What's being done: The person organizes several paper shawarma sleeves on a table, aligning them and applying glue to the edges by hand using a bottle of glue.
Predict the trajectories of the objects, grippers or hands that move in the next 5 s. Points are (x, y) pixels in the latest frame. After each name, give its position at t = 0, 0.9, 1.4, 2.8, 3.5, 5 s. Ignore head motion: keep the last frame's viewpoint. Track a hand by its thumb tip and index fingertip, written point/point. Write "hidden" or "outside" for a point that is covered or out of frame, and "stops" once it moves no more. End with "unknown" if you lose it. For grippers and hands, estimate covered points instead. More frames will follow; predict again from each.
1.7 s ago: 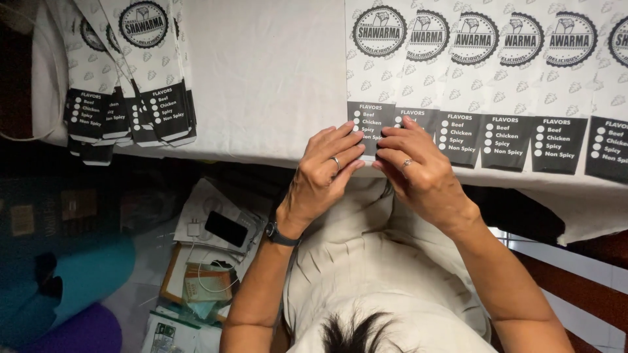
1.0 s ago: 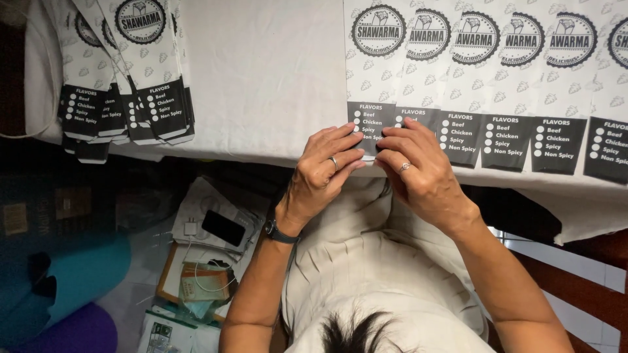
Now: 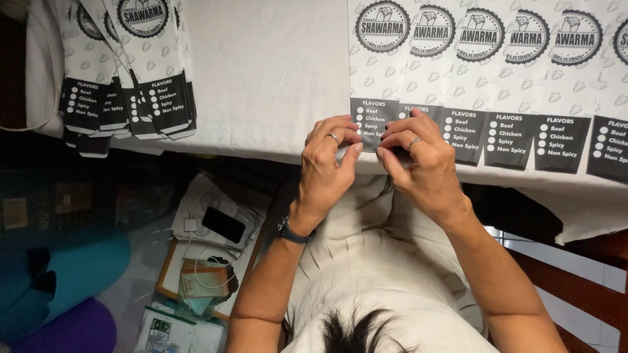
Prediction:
black and white shawarma paper sleeve: (149, 41) (149, 41) (150, 48) (331, 57) (296, 66) outside
black and white shawarma paper sleeve: hidden hidden hidden (277, 29) (244, 41) (245, 36)
left hand: (361, 143)/(356, 144) (231, 93)/(184, 72) (194, 91)/(153, 88) (312, 105)/(313, 91) (258, 105)/(253, 85) (276, 52)/(297, 83)
right hand: (379, 145)/(386, 149) (385, 149)/(382, 148) (382, 148)/(380, 149) (387, 148)/(372, 141) (331, 159)/(326, 142) (504, 110)/(547, 64)

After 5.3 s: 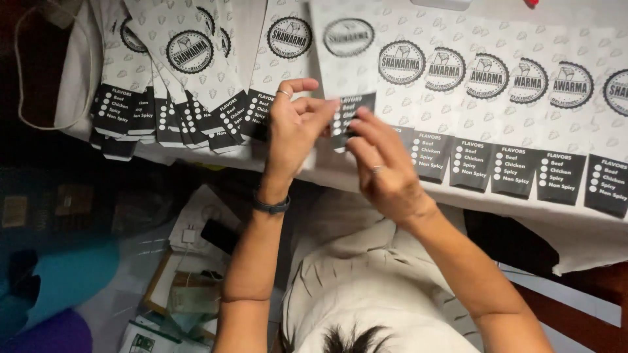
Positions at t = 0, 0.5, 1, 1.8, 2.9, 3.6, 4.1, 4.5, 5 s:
black and white shawarma paper sleeve: (349, 57) (353, 81) (354, 83) stops
black and white shawarma paper sleeve: (285, 59) (285, 59) (285, 59) (285, 59) (280, 62) (311, 80) stops
left hand: (330, 103)/(316, 87) (347, 126)/(333, 112) (351, 161)/(348, 144) (343, 168)/(342, 162) (304, 136)/(278, 106) (342, 151)/(324, 123) (316, 150)/(315, 126) (319, 153)/(313, 128) (304, 164)/(305, 153)
right hand: (354, 142)/(351, 140) (376, 169)/(379, 155) (381, 170)/(382, 162) (354, 168)/(356, 168) (354, 164)/(349, 158) (356, 164)/(347, 155) (354, 163)/(346, 154) (354, 164)/(344, 152) (311, 163)/(316, 159)

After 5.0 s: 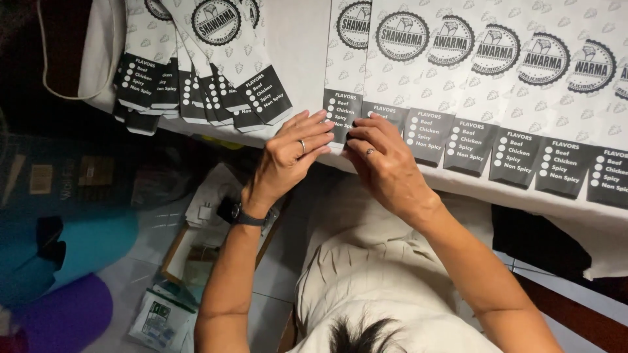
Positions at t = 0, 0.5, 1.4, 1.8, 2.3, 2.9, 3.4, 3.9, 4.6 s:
black and white shawarma paper sleeve: (230, 41) (230, 41) (230, 41) (230, 41) (231, 45) (309, 51) (308, 54) stops
left hand: (334, 148)/(337, 137) (335, 148)/(335, 143) (334, 144)/(333, 142) (338, 140)/(331, 137) (296, 114)/(286, 90) (313, 126)/(319, 102) (301, 131)/(311, 108) (298, 139)/(298, 124) (290, 127)/(292, 124)
right hand: (343, 148)/(348, 144) (345, 151)/(349, 143) (345, 147)/(350, 148) (348, 143)/(354, 144) (350, 144)/(351, 143) (352, 145)/(349, 141) (353, 147)/(347, 140) (301, 142)/(304, 135) (311, 135)/(314, 138)

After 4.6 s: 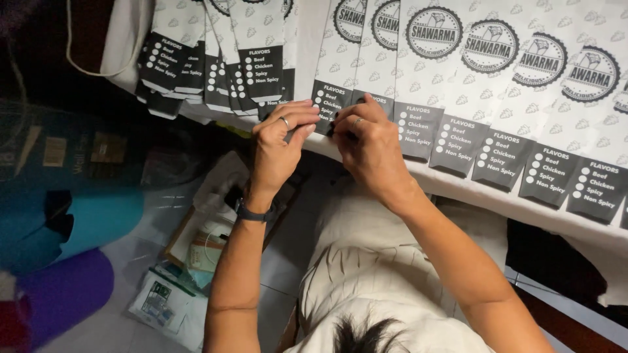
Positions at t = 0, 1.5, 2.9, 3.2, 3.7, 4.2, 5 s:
black and white shawarma paper sleeve: (259, 20) (263, 19) (299, 42) (298, 43) (302, 42) stops
black and white shawarma paper sleeve: hidden hidden hidden hidden hidden (200, 32) (249, 34)
left hand: (317, 122)/(319, 119) (271, 62)/(264, 40) (279, 125)/(280, 114) (278, 123)/(279, 115) (280, 112)/(274, 110) (235, 76)/(217, 57) (273, 79)/(266, 65)
right hand: (336, 132)/(339, 136) (342, 133)/(326, 126) (282, 127)/(289, 120) (282, 125)/(290, 123) (295, 117)/(297, 119) (303, 115)/(295, 122) (304, 115)/(298, 123)

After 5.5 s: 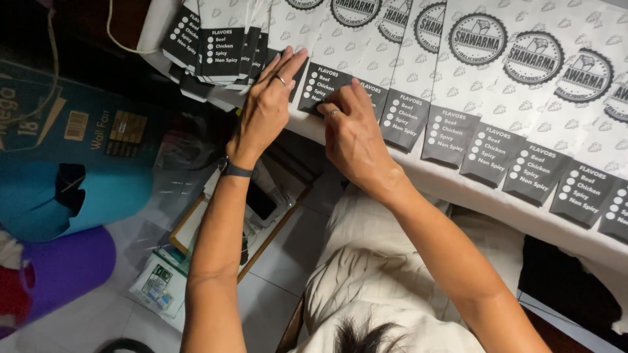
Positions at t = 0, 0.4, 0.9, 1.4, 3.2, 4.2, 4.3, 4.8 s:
black and white shawarma paper sleeve: (295, 24) (297, 21) (296, 24) (303, 22) (596, 27) hidden hidden hidden
left hand: (286, 79)/(303, 51) (274, 104)/(275, 87) (272, 95)/(272, 90) (258, 87)/(272, 81) outside outside outside outside
right hand: (334, 109)/(319, 105) (281, 104)/(284, 97) (280, 98)/(288, 101) (296, 93)/(292, 102) unknown

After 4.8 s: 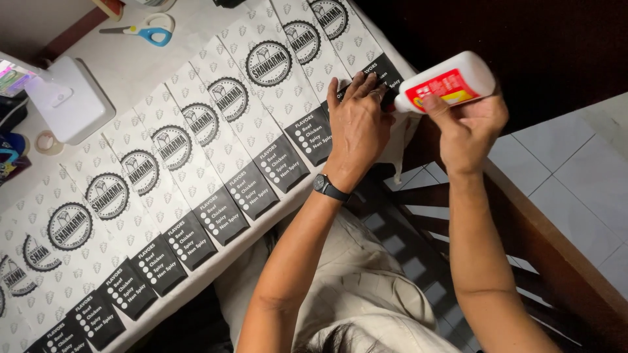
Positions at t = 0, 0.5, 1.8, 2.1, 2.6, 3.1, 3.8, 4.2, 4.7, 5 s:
white glue bottle with red nozzle: (446, 85) (483, 76) (473, 91) (425, 102) (423, 106) (438, 107) (455, 107) (392, 125) (380, 131) (389, 131)
left hand: (390, 119)/(383, 89) (391, 99)/(385, 90) (348, 113)/(351, 114) (359, 137)/(353, 121) (359, 148)/(351, 121) (357, 132)/(352, 122) (328, 132)/(347, 117) (329, 159)/(324, 149) (332, 163)/(322, 148) (323, 157)/(322, 148)
right hand: (426, 95)/(457, 75) (466, 82)/(501, 67) (459, 98)/(492, 79) (407, 113)/(430, 97) (404, 116)/(427, 100) (423, 116)/(449, 100) (440, 111)/(467, 98) (377, 135)/(389, 122) (356, 146)/(383, 122) (370, 149)/(395, 122)

